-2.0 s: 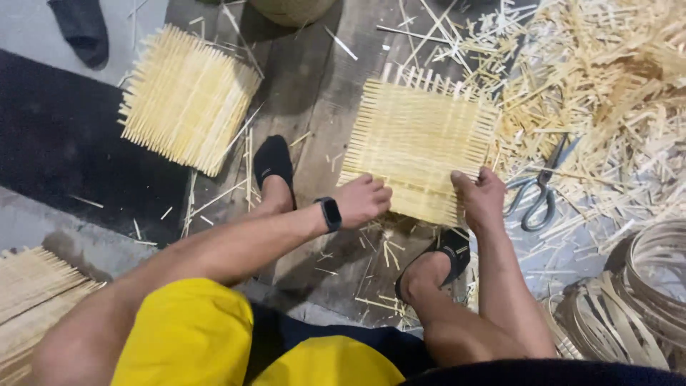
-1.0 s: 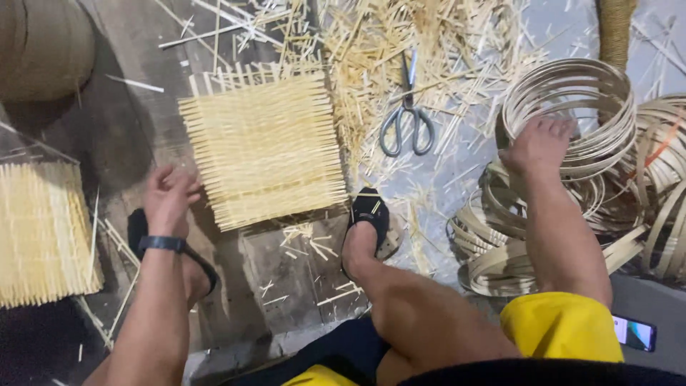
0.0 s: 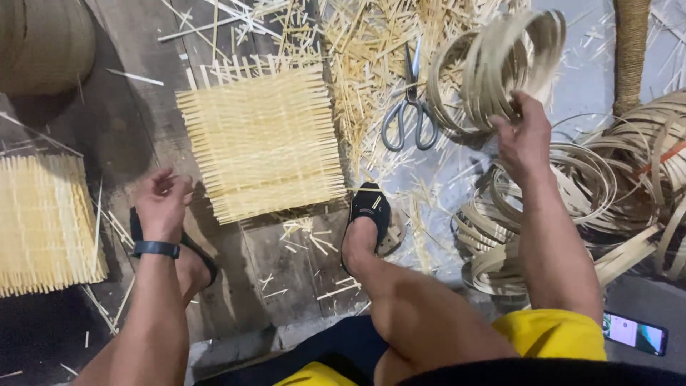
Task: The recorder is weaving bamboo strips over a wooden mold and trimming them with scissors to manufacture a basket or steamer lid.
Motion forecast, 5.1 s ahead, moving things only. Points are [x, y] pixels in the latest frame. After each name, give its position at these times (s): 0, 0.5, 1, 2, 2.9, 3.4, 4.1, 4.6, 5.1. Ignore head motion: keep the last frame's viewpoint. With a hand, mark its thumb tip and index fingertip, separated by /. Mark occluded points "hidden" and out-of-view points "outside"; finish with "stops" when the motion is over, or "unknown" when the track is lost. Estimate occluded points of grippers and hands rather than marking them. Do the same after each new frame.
single bamboo hoop: hidden hidden [593, 77] [418, 145] [291, 300] [227, 150] [235, 139] [261, 153] [264, 153]
bundle of bamboo hoops: [497, 75] [504, 81] [513, 95] [495, 101] stops
left hand: [185, 179]/[171, 169] [186, 178]/[171, 168] [177, 175]/[159, 165] [352, 135]/[364, 120] [154, 134]/[228, 205] [111, 157]/[150, 160] [142, 146]/[155, 142] [210, 166]/[203, 163] [215, 166]/[208, 166]
right hand: [497, 119]/[510, 98] [512, 115]/[510, 108] [549, 96]/[567, 92] [538, 131]/[532, 137] [231, 213]/[231, 212] [322, 96]/[297, 107] [311, 130]/[311, 117] [312, 136]/[313, 121] [313, 137]/[316, 129]

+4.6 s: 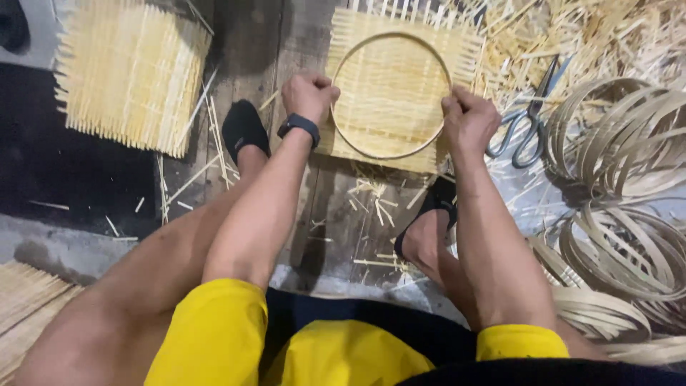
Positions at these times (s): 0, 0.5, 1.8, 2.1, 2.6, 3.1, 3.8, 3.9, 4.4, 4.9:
square woven bamboo mat: [397, 91] [397, 91] [422, 79] [425, 78] [399, 97] [402, 109] [392, 81] [392, 81] [411, 92] [415, 98]
round wooden mold with block handle: hidden hidden hidden hidden hidden hidden [378, 81] [376, 92] [406, 95] [410, 101]
single bamboo hoop: [390, 95] [392, 97] [414, 94] [412, 96] [397, 103] [399, 114] hidden hidden hidden hidden
large metal scissors: [534, 109] [534, 109] [534, 109] [534, 109] [534, 109] [534, 109] [537, 95] [529, 117] [497, 143] [477, 113]
left hand: [335, 89]/[329, 84] [337, 92]/[331, 89] [410, 39]/[410, 33] [411, 36]/[410, 31] [408, 34]/[408, 33] [403, 31]/[393, 39] [374, 145]/[366, 128] [393, 112]/[353, 95] [419, 133]/[405, 53] [412, 140]/[418, 70]
right hand: [449, 98]/[457, 84] [450, 99]/[455, 93] [361, 146]/[372, 107] [359, 148]/[372, 107] [426, 59]/[431, 41] [475, 54]/[476, 57] [500, 138]/[532, 133] [501, 141]/[519, 139] [482, 156]/[501, 155] [481, 138]/[499, 134]

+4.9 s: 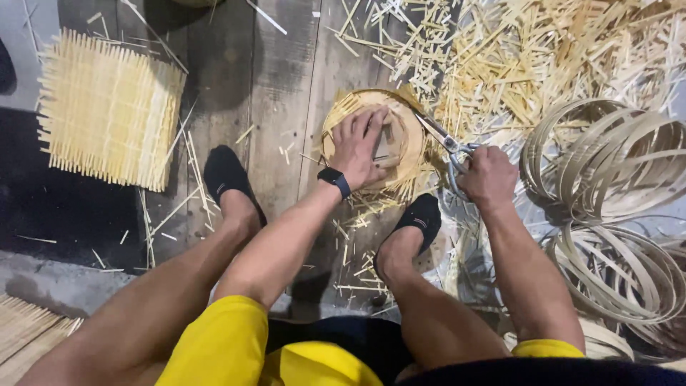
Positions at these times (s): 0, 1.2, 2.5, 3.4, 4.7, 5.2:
round wooden mold with block handle: [377, 139] [378, 145] [378, 156] [375, 148] [373, 152] [377, 160]
large metal scissors: [450, 145] [451, 144] [438, 141] [430, 135] [493, 127] [489, 125]
left hand: [385, 174]/[382, 110] [369, 168]/[377, 115] [372, 185]/[382, 123] [370, 178]/[392, 121] [379, 106]/[372, 90] [395, 117]/[388, 105]
right hand: [456, 168]/[473, 164] [460, 163]/[478, 155] [449, 161]/[469, 144] [442, 155]/[471, 144] [450, 152]/[469, 151] [425, 150]/[433, 146]

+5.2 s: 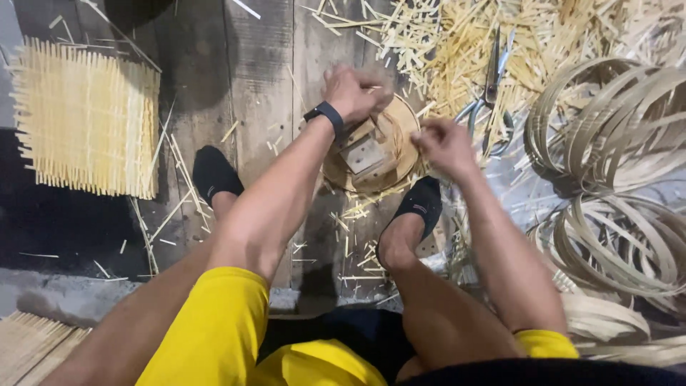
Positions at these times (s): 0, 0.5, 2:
round wooden mold with block handle: [370, 144] [371, 140] [360, 109]
left hand: [386, 96]/[379, 83] [371, 78]/[365, 72] [312, 94]/[320, 93]
right hand: [420, 130]/[428, 125] [418, 136]/[428, 136] [352, 160]/[394, 74]

